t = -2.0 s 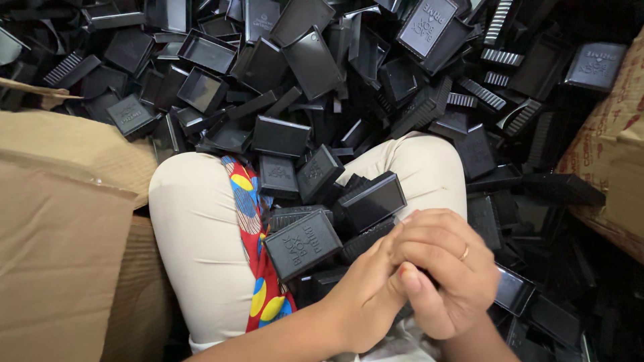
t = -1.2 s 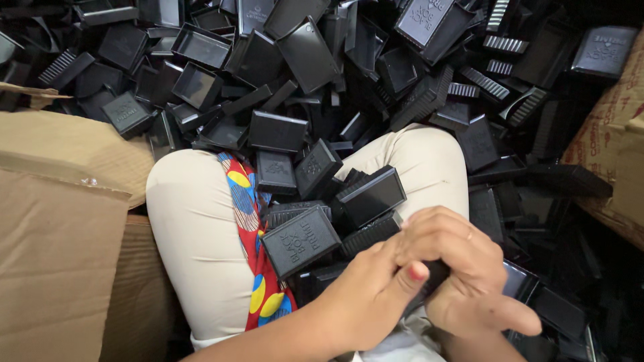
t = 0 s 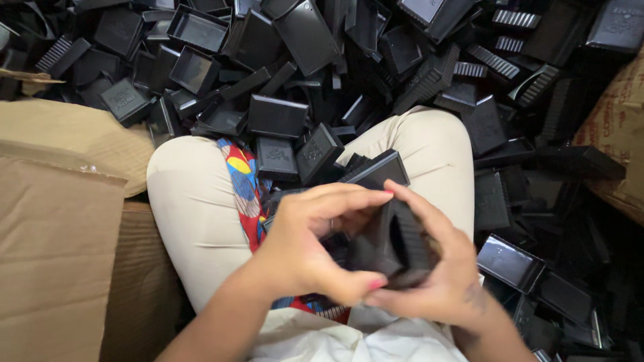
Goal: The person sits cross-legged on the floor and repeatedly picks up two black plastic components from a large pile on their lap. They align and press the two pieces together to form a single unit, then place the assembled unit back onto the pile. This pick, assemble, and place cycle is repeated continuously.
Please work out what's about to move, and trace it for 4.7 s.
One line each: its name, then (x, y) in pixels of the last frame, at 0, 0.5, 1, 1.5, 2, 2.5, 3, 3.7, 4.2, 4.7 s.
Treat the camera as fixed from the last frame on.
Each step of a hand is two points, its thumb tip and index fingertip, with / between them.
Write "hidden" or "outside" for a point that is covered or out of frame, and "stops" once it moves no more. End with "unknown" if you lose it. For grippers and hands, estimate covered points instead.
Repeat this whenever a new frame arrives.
black ribbed plastic lid: (411, 241) (405, 228) (422, 222) (434, 247) (410, 229) stops
black plastic tray: (223, 117) (223, 117) (223, 117) (220, 107) (267, 139) (288, 181) (386, 208) hidden hidden hidden
black ribbed plastic lid: hidden hidden hidden hidden hidden (520, 185) (412, 213) (413, 188) stops
black ribbed plastic lid: hidden hidden hidden hidden hidden hidden hidden hidden (504, 174) (471, 176)
left hand: (374, 280)/(386, 199) (401, 288)/(374, 193) (323, 194)/(290, 132) (246, 129)/(195, 92) (277, 178)/(245, 113) (233, 148)/(283, 119) (396, 267)/(386, 154) (353, 180)/(321, 112) (273, 137)/(234, 118) (258, 140)/(240, 115)
right hand: (377, 298)/(393, 188) (355, 286)/(397, 183) (385, 254)/(424, 171) (409, 273)/(426, 232) (477, 208)/(507, 155) (495, 207)/(536, 170) (391, 270)/(415, 189) (492, 167)/(511, 145) (499, 175)/(519, 164) (463, 212)/(478, 155)

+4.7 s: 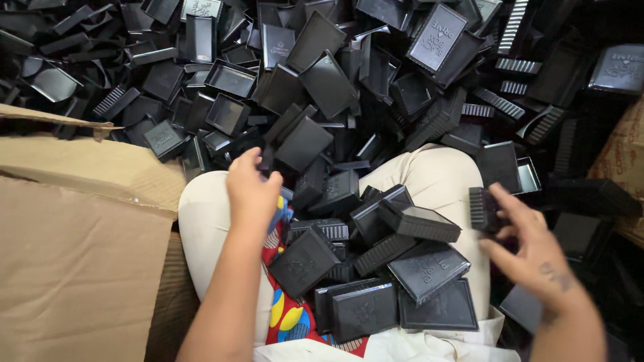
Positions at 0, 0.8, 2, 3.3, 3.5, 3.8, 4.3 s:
black plastic tray: (260, 161) (374, 254) hidden hidden hidden hidden hidden
black ribbed plastic lid: (487, 209) (415, 249) (361, 279) hidden hidden hidden hidden
black plastic tray: hidden hidden (306, 135) (370, 209) (371, 224) (395, 242) (389, 238)
black ribbed plastic lid: hidden hidden (434, 127) (392, 223) (389, 223) (441, 253) (426, 233)
left hand: (277, 174)/(261, 151) (435, 316)/(368, 181) (335, 155)/(301, 125) (364, 240)/(381, 186) (380, 269)/(383, 187) (407, 298)/(390, 190) (426, 299)/(379, 191)
right hand: (481, 246)/(492, 188) (420, 305)/(415, 203) (431, 119)/(452, 99) (386, 274)/(408, 197) (388, 273)/(415, 201) (406, 279)/(409, 213) (414, 231)/(410, 195)

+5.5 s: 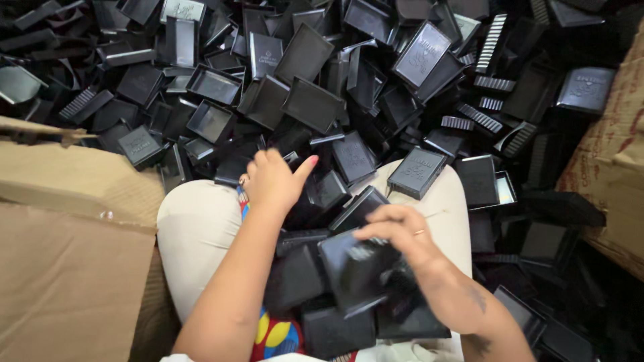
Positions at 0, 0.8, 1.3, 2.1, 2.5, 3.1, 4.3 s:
black ribbed plastic lid: (357, 269) (358, 253) stops
black embossed plastic case: (418, 172) (412, 170) (368, 206) hidden hidden hidden hidden
flat black plastic case: hidden (280, 175) (325, 198) (311, 199) (302, 200) stops
black plastic tray: hidden hidden hidden (340, 187) (362, 188) (374, 207) hidden
black ribbed plastic lid: hidden hidden hidden (384, 168) (386, 196) (393, 216) (413, 281)
left hand: (316, 157)/(277, 148) (261, 185)/(229, 158) (313, 190)/(290, 163) (361, 205)/(331, 164) (379, 210)/(365, 174) (387, 224)/(381, 187) (400, 278)/(409, 241)
right hand: (424, 258)/(382, 231) (395, 194)/(419, 167) (387, 196)/(386, 161) (397, 167)/(413, 150) (393, 200)/(393, 177) (395, 255)/(401, 182) (437, 266)/(420, 251)

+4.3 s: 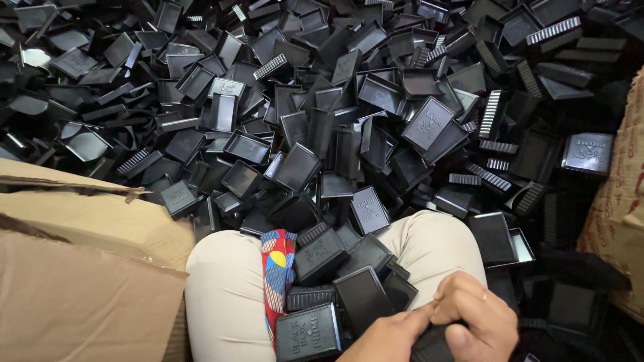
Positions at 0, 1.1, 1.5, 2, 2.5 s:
black ribbed plastic lid: (433, 344) outside outside hidden hidden
black ribbed plastic lid: hidden (477, 266) (461, 259) (370, 294) (392, 296)
black plastic tray: hidden (299, 200) (321, 214) (375, 247) (365, 283)
left hand: (419, 340)/(427, 300) (320, 216)/(280, 184) (315, 260)/(287, 209) (347, 273)/(369, 238) (351, 307)/(371, 243)
right hand: (454, 327)/(437, 310) (485, 243)/(486, 229) (447, 277)/(471, 245) (368, 339)/(405, 269) (381, 354)/(418, 274)

